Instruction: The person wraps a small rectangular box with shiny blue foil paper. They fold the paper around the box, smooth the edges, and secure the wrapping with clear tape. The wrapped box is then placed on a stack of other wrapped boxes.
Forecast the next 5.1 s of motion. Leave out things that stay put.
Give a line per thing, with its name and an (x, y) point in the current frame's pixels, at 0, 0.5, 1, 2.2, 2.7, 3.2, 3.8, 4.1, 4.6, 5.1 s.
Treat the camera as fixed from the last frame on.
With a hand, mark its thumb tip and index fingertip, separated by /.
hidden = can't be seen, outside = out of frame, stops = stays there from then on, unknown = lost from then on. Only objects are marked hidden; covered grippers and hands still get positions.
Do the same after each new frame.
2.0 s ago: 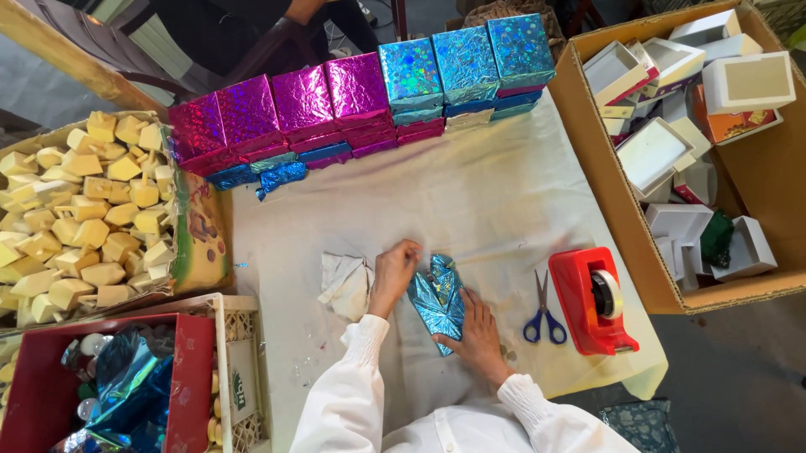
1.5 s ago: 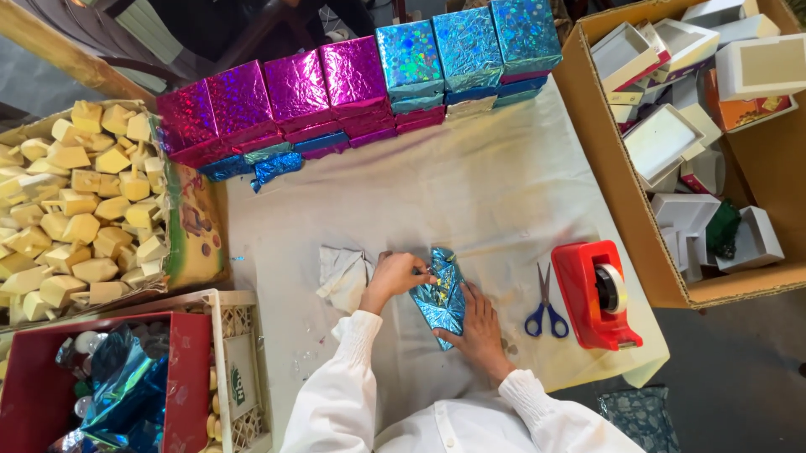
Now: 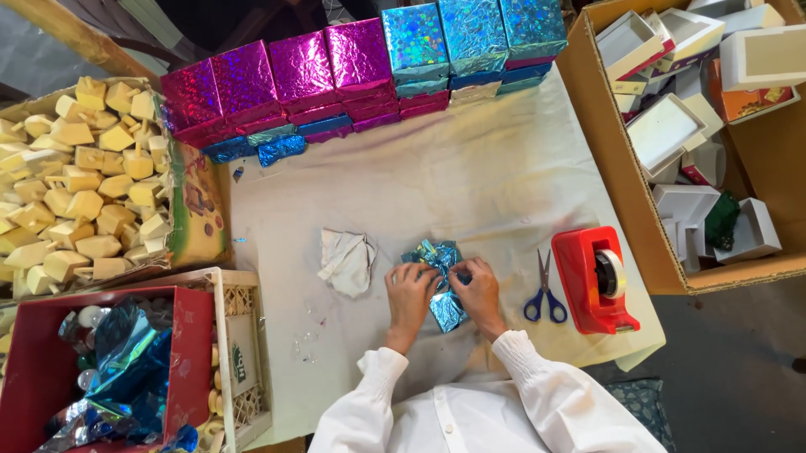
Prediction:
small box wrapped in shiny blue foil: (440, 287) (439, 287) (441, 287) (439, 288) (440, 289) (440, 284) (444, 278) (445, 265) (447, 268) (449, 261)
left hand: (440, 279)/(435, 271) (443, 288)/(444, 275) (442, 282)/(441, 269) (436, 273)/(435, 262) (443, 245)/(425, 227) (418, 233)/(410, 223) (405, 261)/(392, 251) (404, 259)/(390, 244) (418, 291)/(402, 249) (443, 277)/(420, 238)
right hand: (451, 274)/(454, 271) (450, 273)/(454, 270) (442, 264)/(448, 251) (441, 261)/(439, 254) (445, 276)/(439, 260) (442, 276)/(436, 260) (466, 258)/(467, 247) (467, 257)/(476, 243) (469, 270)/(478, 244) (470, 268)/(478, 240)

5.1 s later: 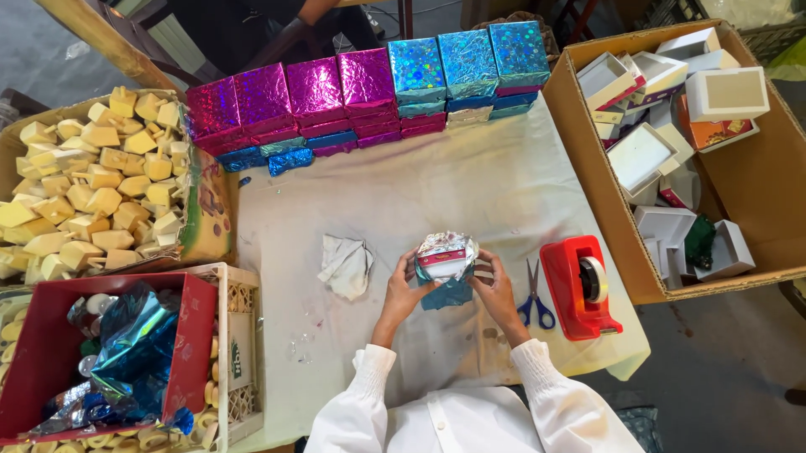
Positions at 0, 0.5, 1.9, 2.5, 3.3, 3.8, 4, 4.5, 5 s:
left hand: (440, 284)/(419, 247) (449, 287)/(420, 237) (453, 289)/(409, 252) (454, 288)/(405, 260) (453, 288)/(413, 264) (449, 291)/(409, 262) (448, 291)/(412, 259) (448, 295)/(413, 256) (449, 302)/(415, 261)
right hand: (466, 277)/(474, 250) (474, 282)/(465, 269) (476, 301)/(474, 297) (476, 303)/(464, 291) (469, 300)/(460, 293) (463, 295)/(451, 286) stops

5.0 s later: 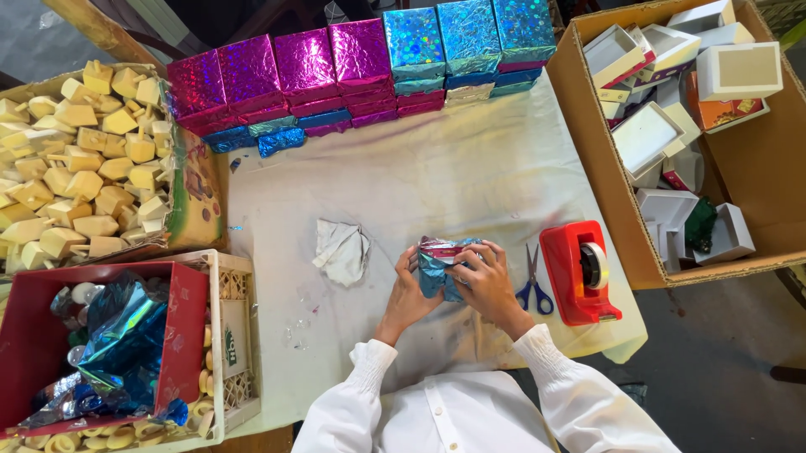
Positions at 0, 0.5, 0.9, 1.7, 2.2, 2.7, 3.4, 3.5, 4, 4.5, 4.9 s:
small box wrapped in shiny blue foil: (447, 267) (452, 267) (452, 251) (445, 251) (448, 253) (425, 254) (442, 257) (441, 259) (443, 258) (452, 258) (454, 258)
left hand: (445, 288)/(411, 247) (451, 281)/(406, 247) (445, 266)/(409, 239) (441, 266)/(407, 226) (439, 268)/(410, 229) (432, 255)/(398, 255) (407, 274)/(383, 284) (401, 269)/(385, 261) (432, 285)/(427, 262) (432, 281)/(432, 266) (435, 280)/(434, 263)
right hand: (456, 280)/(449, 272) (461, 278)/(503, 237) (457, 261)/(470, 223) (454, 265)/(456, 235) (449, 271)/(469, 229) (448, 269)/(454, 242) (441, 285)/(440, 254) (441, 287)/(440, 257) (444, 290)/(441, 258) (628, 288)/(631, 286) (625, 303)/(624, 307)

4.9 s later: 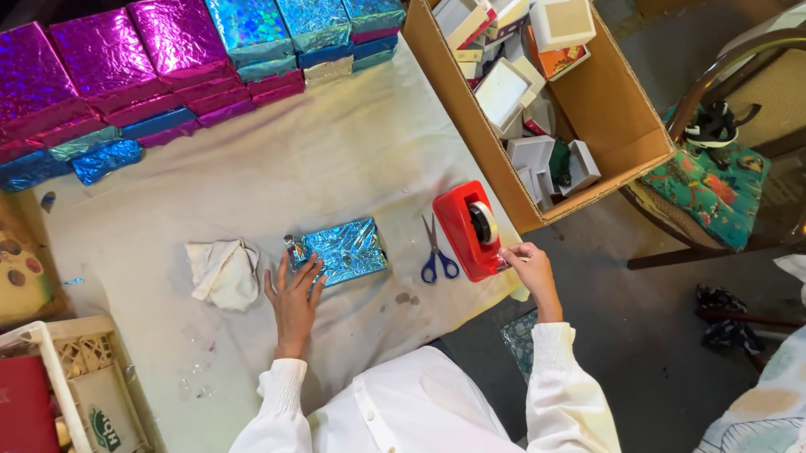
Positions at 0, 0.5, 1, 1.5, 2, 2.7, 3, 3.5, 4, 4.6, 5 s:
piece of clear tape: (499, 250) (502, 242) (505, 267) (507, 274) (504, 272) (458, 322) (337, 267) (323, 259) (322, 263) hidden hidden
left hand: (327, 280)/(321, 263) (326, 279)/(322, 262) (326, 280)/(321, 262) (325, 278)/(320, 261) (323, 278)/(318, 261) (316, 277)/(314, 265) (312, 273)/(311, 260) (305, 268)/(303, 257) stops
right hand: (503, 250)/(503, 253) (509, 254)/(506, 245) (511, 267)/(525, 263) (511, 277)/(522, 273) (505, 273)/(520, 270) (457, 320)/(465, 307) (340, 267)/(355, 257) (326, 255)/(343, 250) (325, 257)/(338, 256) (335, 263)/(327, 245) (346, 278)/(331, 257)

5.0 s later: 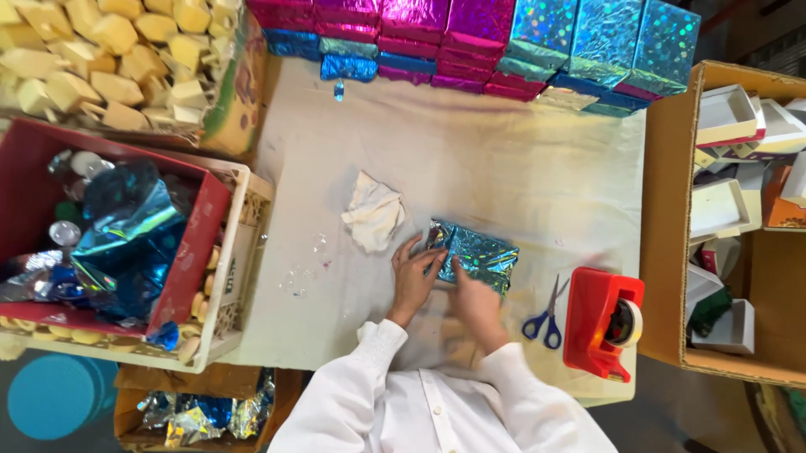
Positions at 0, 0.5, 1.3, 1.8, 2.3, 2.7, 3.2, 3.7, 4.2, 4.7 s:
small box wrapped in shiny blue foil: (471, 257) (459, 251) (473, 269) (482, 278) (483, 276) (473, 269) (474, 269) (473, 268) (463, 268) (465, 272)
left hand: (440, 256)/(442, 249) (437, 282)/(440, 277) (437, 255)/(441, 247) (490, 273)/(496, 251) (503, 263)/(511, 262) (506, 309)/(525, 291) (500, 293)/(504, 270) (514, 285)/(517, 267) (433, 260)/(422, 239) (448, 268)/(443, 250)
right hand: (457, 285)/(456, 260) (490, 233)/(491, 228) (510, 264)/(503, 251) (508, 272)/(501, 252) (506, 270)/(501, 255) (507, 272)/(500, 253) (503, 268)/(499, 253) (505, 269)/(498, 254) (499, 271)/(495, 254) (493, 276)/(495, 257)

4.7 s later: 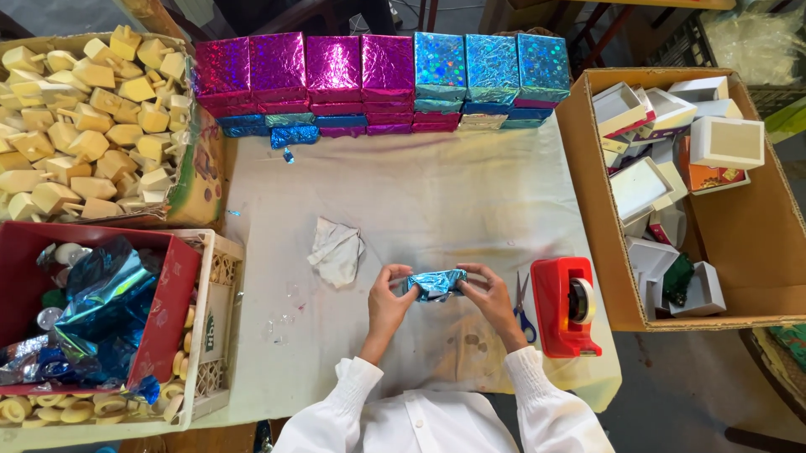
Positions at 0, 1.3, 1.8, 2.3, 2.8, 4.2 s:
left hand: (417, 284)/(409, 269) (443, 287)/(417, 267) (441, 286)/(432, 267) (431, 297)/(430, 267) (421, 284)/(429, 271) (427, 293)/(432, 274)

